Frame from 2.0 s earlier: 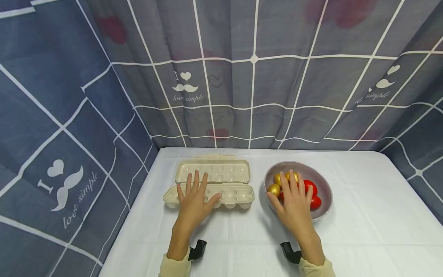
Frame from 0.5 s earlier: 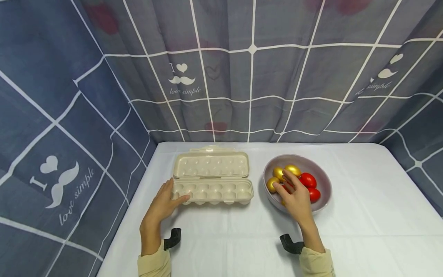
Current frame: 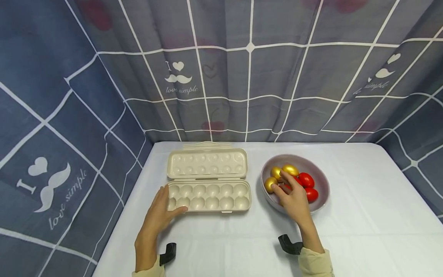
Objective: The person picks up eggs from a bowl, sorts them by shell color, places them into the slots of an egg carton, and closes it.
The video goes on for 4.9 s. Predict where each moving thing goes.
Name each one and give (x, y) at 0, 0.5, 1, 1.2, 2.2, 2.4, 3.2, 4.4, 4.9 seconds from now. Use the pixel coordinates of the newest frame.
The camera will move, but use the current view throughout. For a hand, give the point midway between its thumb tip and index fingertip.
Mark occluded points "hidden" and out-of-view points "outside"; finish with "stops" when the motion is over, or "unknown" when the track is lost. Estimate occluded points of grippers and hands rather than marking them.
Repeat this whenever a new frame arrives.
gold egg: (271, 185) (271, 185) (271, 185) (271, 185) (270, 182) (271, 182) (270, 179) (271, 167) (258, 173)
right hand: (275, 179) (277, 179) (275, 179) (273, 179) (271, 182) (271, 181) (270, 178) (273, 168) (259, 173)

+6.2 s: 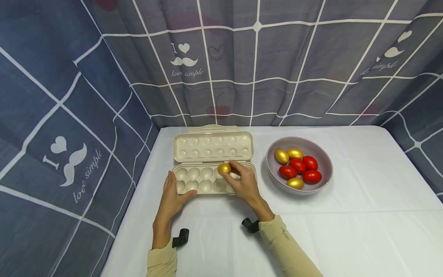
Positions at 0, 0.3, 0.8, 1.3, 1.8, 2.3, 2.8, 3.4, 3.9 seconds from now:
gold egg: (224, 169) (214, 173) (209, 172) stops
right hand: (222, 169) (211, 174) (205, 172) (203, 172) (202, 176) (204, 173) (212, 171) (235, 170) (259, 173)

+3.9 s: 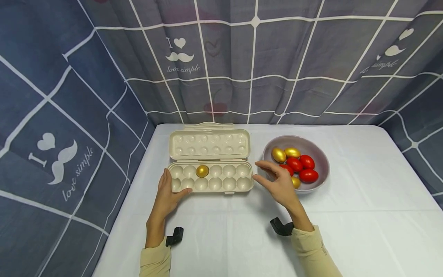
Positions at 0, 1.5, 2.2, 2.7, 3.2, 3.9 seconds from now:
gold egg: (294, 182) (294, 182) (288, 181) (286, 179) (285, 179) (286, 175)
right hand: (254, 172) (288, 175) (285, 178) (285, 184) (283, 181) (286, 176)

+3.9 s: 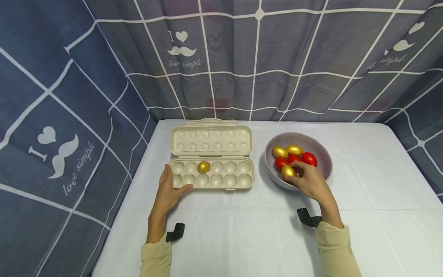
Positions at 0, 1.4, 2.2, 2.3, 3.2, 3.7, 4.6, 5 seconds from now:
gold egg: (288, 172) (276, 163) (231, 165) (228, 165) (216, 167) stops
right hand: (288, 173) (275, 165) (228, 166) (225, 166) (214, 169) (214, 169) (236, 156) (251, 152)

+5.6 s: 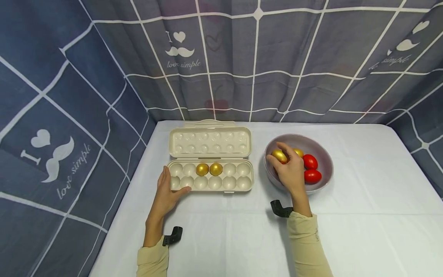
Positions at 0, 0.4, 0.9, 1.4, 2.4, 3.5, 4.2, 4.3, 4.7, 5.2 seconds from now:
gold egg: (279, 155) (279, 155) (278, 155) (273, 158) (272, 160) (262, 154) (255, 155) (253, 156) (241, 160) (233, 164)
right hand: (272, 150) (280, 151) (278, 154) (274, 158) (270, 160) (262, 154) (253, 156) (250, 156) (238, 160) (229, 166)

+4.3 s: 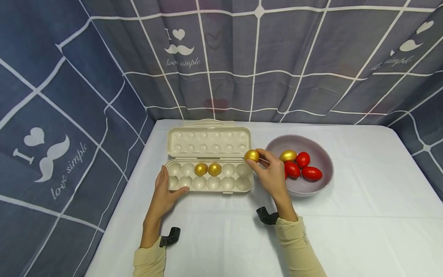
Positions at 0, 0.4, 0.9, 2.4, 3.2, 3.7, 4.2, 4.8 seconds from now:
gold egg: (252, 157) (241, 160) (232, 165) (228, 168) stops
right hand: (249, 157) (238, 161) (228, 166) (226, 169) (224, 171) (225, 170) (225, 169) (243, 157)

